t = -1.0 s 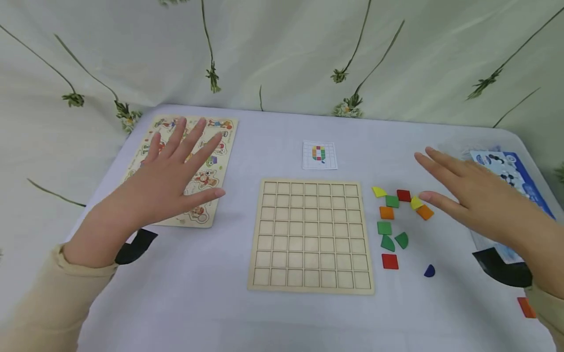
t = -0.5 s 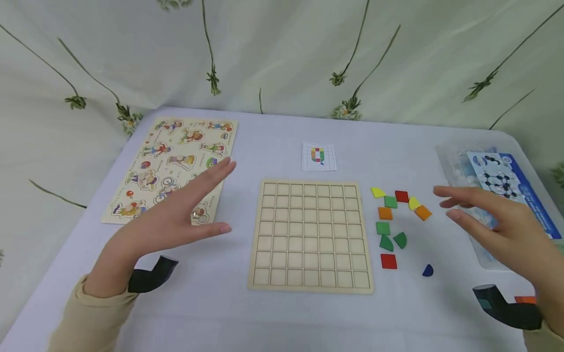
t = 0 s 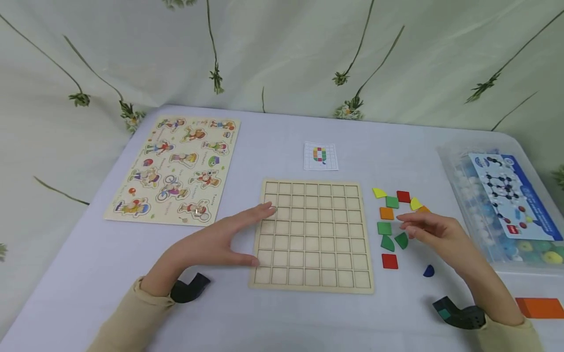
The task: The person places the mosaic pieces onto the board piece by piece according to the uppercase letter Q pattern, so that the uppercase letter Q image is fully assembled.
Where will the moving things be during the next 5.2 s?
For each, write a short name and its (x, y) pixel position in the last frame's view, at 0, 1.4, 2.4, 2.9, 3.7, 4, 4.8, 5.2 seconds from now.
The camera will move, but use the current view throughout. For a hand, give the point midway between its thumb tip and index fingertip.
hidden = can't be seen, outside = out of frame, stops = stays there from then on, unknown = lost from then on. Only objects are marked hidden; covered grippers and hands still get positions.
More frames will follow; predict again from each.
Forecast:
red square tile: (389, 261) (389, 252) (313, 241) stops
green quarter-circle tile: (402, 241) (402, 241) (402, 241) (402, 241) (402, 241) (400, 243) (409, 243) (369, 225)
left hand: (255, 236) (259, 261) stops
right hand: (390, 223) (374, 253) (303, 238) (302, 240) (392, 233) (387, 246) (400, 243) (361, 225)

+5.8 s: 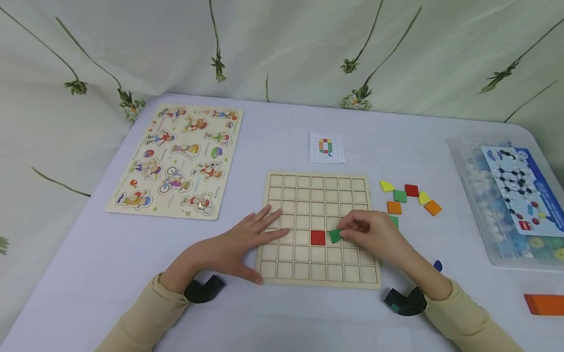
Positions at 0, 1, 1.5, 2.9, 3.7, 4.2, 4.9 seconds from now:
green square tile: (394, 222) (394, 222) (394, 222) (391, 222) (393, 223) (350, 208) (333, 223)
right hand: (328, 233) (323, 237) (327, 234) (382, 220) (383, 219) (341, 204) (326, 220)

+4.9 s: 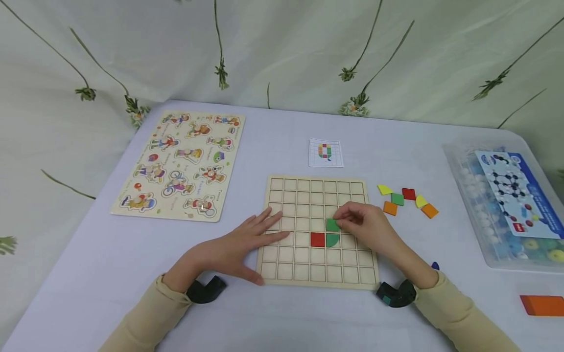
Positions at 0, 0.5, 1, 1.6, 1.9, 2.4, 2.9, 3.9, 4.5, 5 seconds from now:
green square tile: (397, 198) (397, 198) (397, 198) (397, 198) (397, 198) (397, 200) (397, 200) (399, 201) (382, 196) (336, 201)
right hand: (325, 222) (324, 222) (343, 205) (391, 185) (390, 192) (385, 199) (384, 200) (382, 200) (371, 193) (327, 198)

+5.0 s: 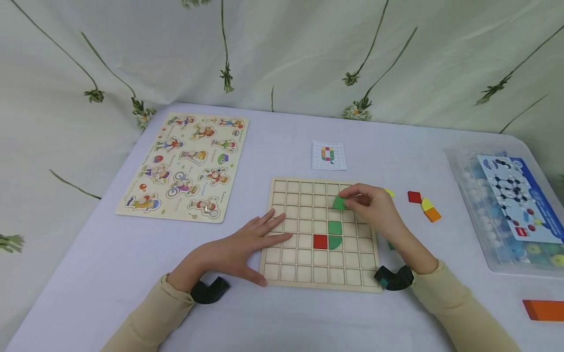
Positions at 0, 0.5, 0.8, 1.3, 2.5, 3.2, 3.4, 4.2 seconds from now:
green square tile: (339, 203) (335, 213) stops
yellow quarter-circle tile: (426, 204) (426, 204) (426, 204) (426, 204) (426, 204) (426, 203) (427, 202) (399, 187)
right hand: (330, 200) (325, 210) (324, 211) (323, 209) (412, 187) (412, 205) (414, 203) (387, 184)

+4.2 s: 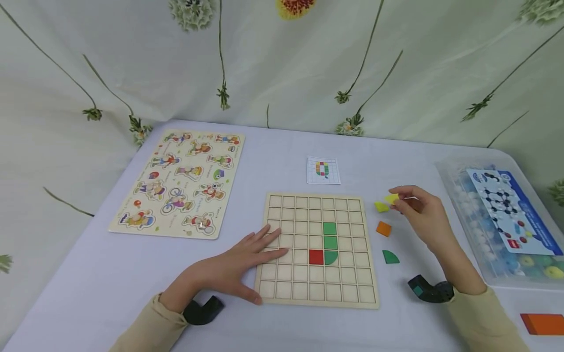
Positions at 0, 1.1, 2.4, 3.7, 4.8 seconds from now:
yellow quarter-circle tile: (392, 198) (331, 214) (328, 217) stops
red square tile: (408, 209) (408, 209) (408, 209) (407, 210) (336, 195)
right hand: (381, 196) (318, 205) (315, 210) (395, 210) (330, 191)

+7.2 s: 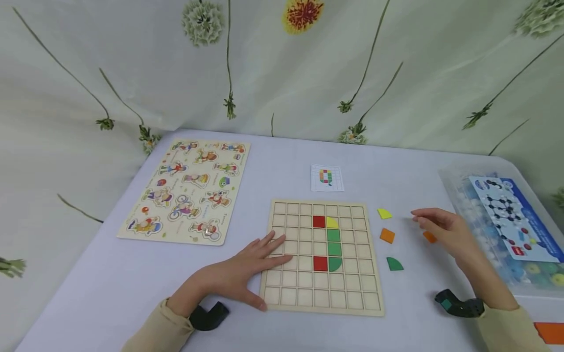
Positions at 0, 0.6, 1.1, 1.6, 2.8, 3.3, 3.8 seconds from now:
orange square tile: (430, 236) (432, 235) (431, 235) (415, 225) (309, 227) (305, 231) (305, 234)
right hand: (401, 214) (416, 232) (418, 234) (406, 218) (302, 222) stops

